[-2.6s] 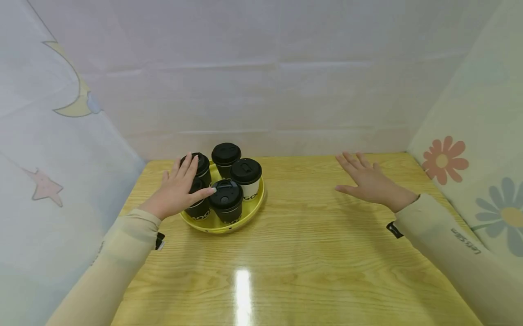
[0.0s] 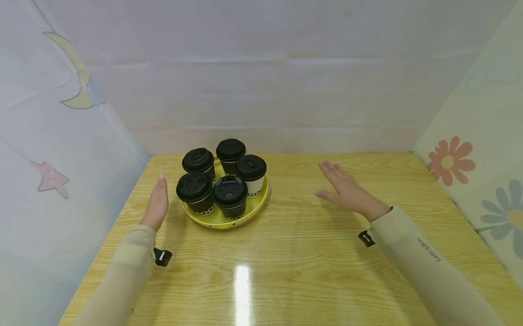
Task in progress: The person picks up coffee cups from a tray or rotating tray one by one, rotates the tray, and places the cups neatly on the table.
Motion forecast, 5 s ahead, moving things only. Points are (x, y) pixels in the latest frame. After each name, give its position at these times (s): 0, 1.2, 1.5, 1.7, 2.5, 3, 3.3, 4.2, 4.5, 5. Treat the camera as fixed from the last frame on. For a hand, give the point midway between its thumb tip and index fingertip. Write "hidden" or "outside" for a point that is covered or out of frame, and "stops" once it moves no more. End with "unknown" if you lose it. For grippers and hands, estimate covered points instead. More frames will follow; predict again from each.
left hand: (165, 176) (185, 199) stops
right hand: (324, 177) (311, 182) (307, 182) (304, 182) (279, 176) (271, 170) (268, 169) (262, 167) (263, 167) (259, 170)

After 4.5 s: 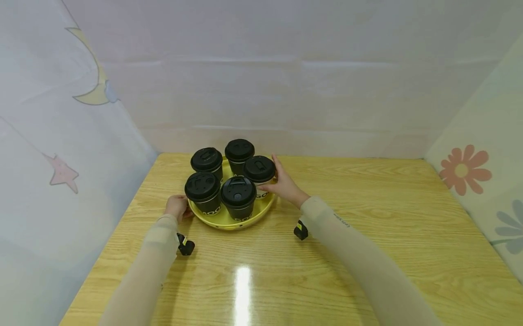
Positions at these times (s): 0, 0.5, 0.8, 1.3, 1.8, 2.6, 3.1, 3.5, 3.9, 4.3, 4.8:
white coffee cup with black lid: (261, 176) (260, 176) (260, 177) (262, 171) (268, 164) (287, 159) (296, 161) (303, 162) (306, 163) (307, 167) (309, 169)
right hand: (272, 169) (267, 171) (266, 172) (269, 167) (276, 160) (294, 155) (305, 155) (312, 156) (316, 157) (318, 160) (319, 162)

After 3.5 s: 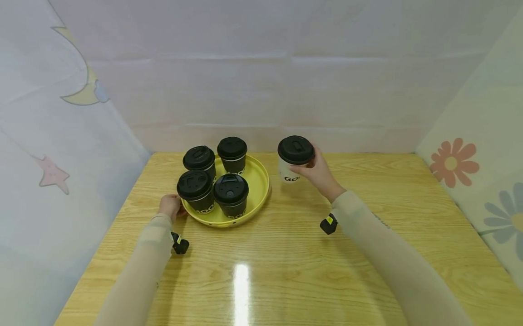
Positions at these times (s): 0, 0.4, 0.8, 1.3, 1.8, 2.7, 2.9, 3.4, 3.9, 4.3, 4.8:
right hand: (304, 153) (307, 154) (310, 157) (311, 159) (311, 159) (310, 159) (310, 160) (312, 161) (316, 161) (319, 162) (323, 164)

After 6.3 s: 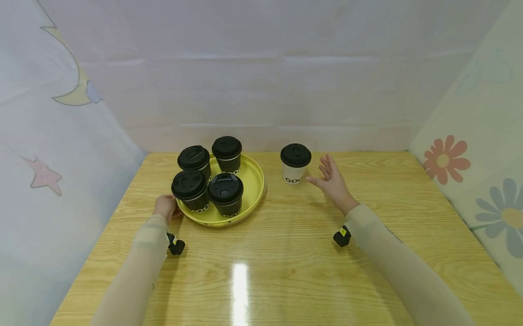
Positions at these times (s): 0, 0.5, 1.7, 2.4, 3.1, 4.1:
right hand: (324, 164) (324, 168) (307, 173) (300, 175) (293, 178) (284, 180)

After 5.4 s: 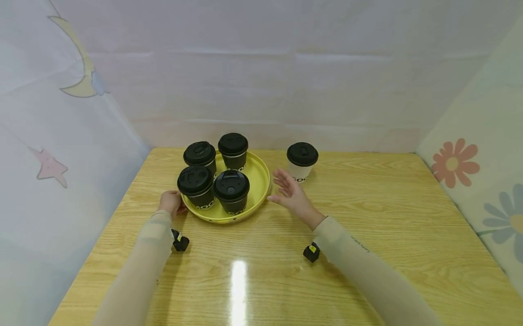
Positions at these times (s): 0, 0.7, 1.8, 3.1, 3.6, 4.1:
right hand: (279, 182) (273, 184) (261, 189) (247, 188) (241, 185) (241, 185)

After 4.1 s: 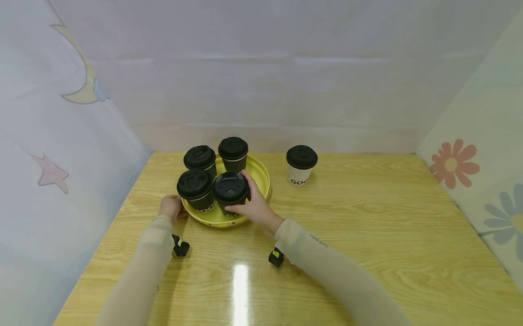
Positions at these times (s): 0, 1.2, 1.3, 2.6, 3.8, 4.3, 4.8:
black coffee cup with black lid: (231, 195) (275, 180) (279, 180) (316, 185) (344, 178) (345, 174) (340, 169)
right hand: (240, 188) (288, 174) (292, 174) (330, 180) (359, 172) (360, 167) (355, 163)

